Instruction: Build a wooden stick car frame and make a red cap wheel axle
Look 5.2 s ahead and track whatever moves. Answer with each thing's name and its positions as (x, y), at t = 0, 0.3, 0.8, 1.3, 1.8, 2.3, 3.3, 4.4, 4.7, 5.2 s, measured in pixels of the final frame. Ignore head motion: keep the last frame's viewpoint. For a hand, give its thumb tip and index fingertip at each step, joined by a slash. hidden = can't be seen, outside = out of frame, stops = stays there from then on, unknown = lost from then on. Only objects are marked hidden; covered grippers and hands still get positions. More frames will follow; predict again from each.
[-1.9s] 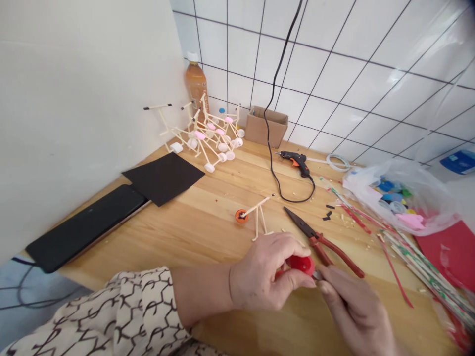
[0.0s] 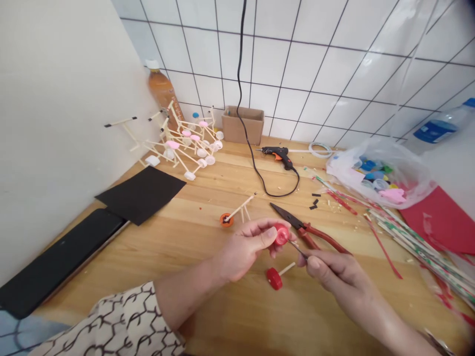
red bottle cap: (281, 234) (282, 235) (282, 239) (281, 240) (285, 238) (286, 246) (279, 236) (283, 241) (284, 242) (287, 246)
red cap with wooden axle stick: (276, 277) (276, 277) (276, 277) (276, 277) (276, 277) (276, 277) (275, 281) (315, 271) (318, 267) (314, 278)
gray metal thread snips: (304, 255) (304, 256) (305, 257) (296, 257) (343, 218) (342, 222) (350, 236) stops
left hand: (284, 233)/(290, 228) (285, 234)/(291, 229) (290, 241)/(290, 236) (288, 246)/(289, 238) (285, 239)/(292, 229) (288, 249)/(295, 238) (279, 235)/(287, 225) (288, 244)/(292, 237) (286, 238)/(293, 243) (289, 241)/(296, 242)
right hand: (306, 260)/(299, 274) (303, 260)/(304, 282) (302, 259)/(302, 275) (296, 259)/(295, 280) (338, 219)/(339, 217) (340, 222)/(340, 223) (269, 293)/(280, 288) (303, 267)/(294, 255) (308, 263)/(299, 253) (304, 266)/(297, 261)

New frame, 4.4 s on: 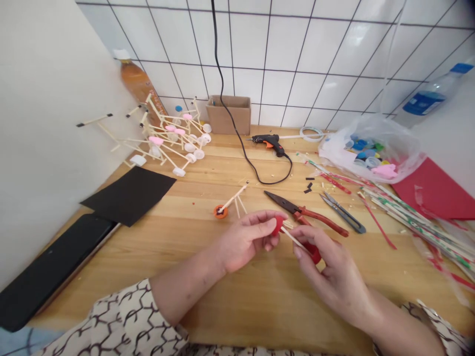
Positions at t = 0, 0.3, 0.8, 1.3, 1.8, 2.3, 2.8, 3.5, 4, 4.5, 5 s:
red bottle cap: (277, 224) (278, 226) (281, 229) (282, 233) (283, 234) (283, 236) (284, 233) (280, 242) (279, 247) hidden hidden
red cap with wooden axle stick: (310, 250) (313, 246) (311, 256) (309, 258) (310, 260) (307, 258) (312, 261) (316, 264) (291, 252) (285, 249) (294, 257)
left hand: (282, 226)/(286, 220) (279, 221)/(288, 225) (282, 223)/(290, 224) (285, 231)/(290, 228) (285, 232)/(290, 229) (287, 232)/(291, 231) (292, 242)/(292, 229) (292, 256)/(292, 235) (283, 256)/(286, 250) (274, 250)/(275, 252) (267, 250)/(277, 243)
right hand: (298, 247)/(289, 237) (303, 243)/(293, 234) (300, 246)/(292, 243) (299, 245)/(291, 246) (299, 247)/(292, 249) (300, 246)/(290, 247) (299, 247)/(291, 247) (302, 252)/(293, 252) (303, 257)/(290, 264) (293, 253)/(287, 263) (289, 250)/(283, 257)

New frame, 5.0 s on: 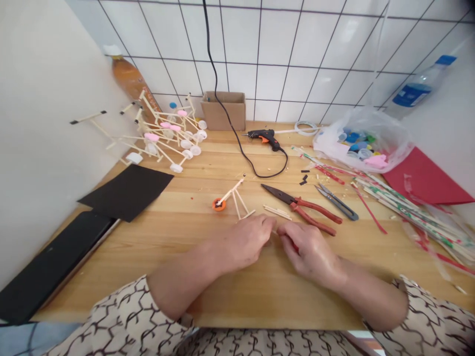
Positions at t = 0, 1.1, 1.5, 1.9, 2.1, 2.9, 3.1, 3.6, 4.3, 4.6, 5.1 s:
red bottle cap: hidden (266, 227) (272, 233) (280, 243) (277, 235) (284, 226) (281, 224) (282, 223) (281, 226) (281, 226) (283, 233)
red cap with wooden axle stick: (291, 244) (290, 238) (290, 236) (311, 243) (349, 231) (320, 232) (317, 234) (316, 241) (310, 246) (289, 234) (315, 254)
left hand: (265, 239)/(275, 232) (268, 233)/(268, 228) (274, 239)/(274, 231) (287, 252)/(283, 242) (290, 250)/(282, 238) (290, 236)/(292, 222) (287, 226)/(291, 225) (282, 225)/(289, 217) (284, 226)/(290, 223) (288, 232)/(288, 227) (288, 242)/(293, 228)
right hand: (285, 237)/(281, 244) (278, 234)/(279, 242) (284, 232)/(280, 239) (296, 239)/(296, 250) (313, 230)/(313, 239) (297, 228)/(297, 235) (298, 228)/(295, 234) (302, 229)/(291, 230) (298, 235)/(287, 237) (298, 240)/(288, 241) (298, 240)/(293, 245)

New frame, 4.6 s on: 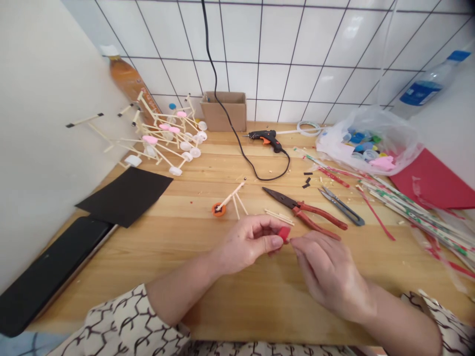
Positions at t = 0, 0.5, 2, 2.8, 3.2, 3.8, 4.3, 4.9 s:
red bottle cap: (284, 234) (286, 243) (282, 247) (282, 249) (281, 249) (280, 246) (279, 247) (278, 238)
red cap with wooden axle stick: (292, 243) (320, 267) (309, 277) (315, 262) (315, 267) (314, 260) (315, 251) (307, 246)
left hand: (291, 242)/(291, 236) (291, 253)/(297, 237) (297, 262)/(296, 256) (298, 264)/(296, 256) (297, 263)/(289, 259) (294, 261)/(288, 257) (293, 260)/(288, 256) (293, 252)/(294, 238)
right hand: (301, 249)/(291, 251) (302, 251)/(297, 256) (300, 257)/(286, 265) (300, 255)/(290, 259) (299, 255)/(287, 257) (299, 253)/(291, 257) (298, 251)/(294, 255) (295, 249)/(290, 236)

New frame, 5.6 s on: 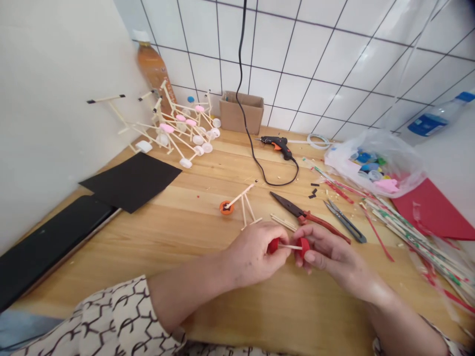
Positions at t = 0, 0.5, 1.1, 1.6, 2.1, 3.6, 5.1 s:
red bottle cap: (274, 244) (273, 247) (282, 239) (283, 243) (284, 247) (261, 245) (260, 248)
red cap with wooden axle stick: (304, 249) (297, 248) (307, 244) (308, 250) (299, 261) (288, 250) (287, 250)
left hand: (286, 250)/(288, 254) (279, 247)/(280, 252) (293, 256)/(291, 240) (295, 259)/(289, 250) (294, 263)/(292, 254) (270, 257)/(268, 250) (269, 261)/(266, 252)
right hand: (305, 252)/(296, 241) (296, 251)/(293, 248) (297, 246)/(296, 246) (296, 248)/(297, 258) (294, 252)/(296, 265) (287, 259)/(282, 242) (288, 256)/(283, 246)

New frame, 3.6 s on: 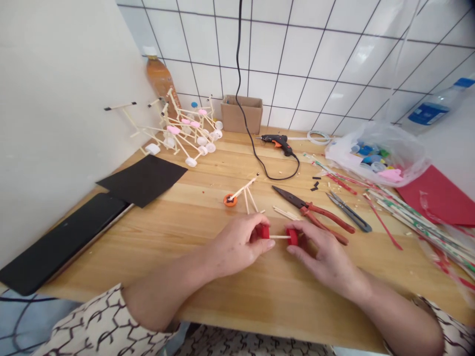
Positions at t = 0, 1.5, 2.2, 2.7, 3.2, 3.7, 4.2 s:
red bottle cap: (264, 232) (263, 237) (262, 241) (262, 242) (263, 245) (264, 249) (264, 249)
left hand: (274, 243)/(272, 237) (273, 247)/(270, 240) (267, 250)/(268, 244) (270, 253)/(268, 243) (243, 194)/(241, 192) (244, 194)/(239, 191) (241, 192)/(238, 195)

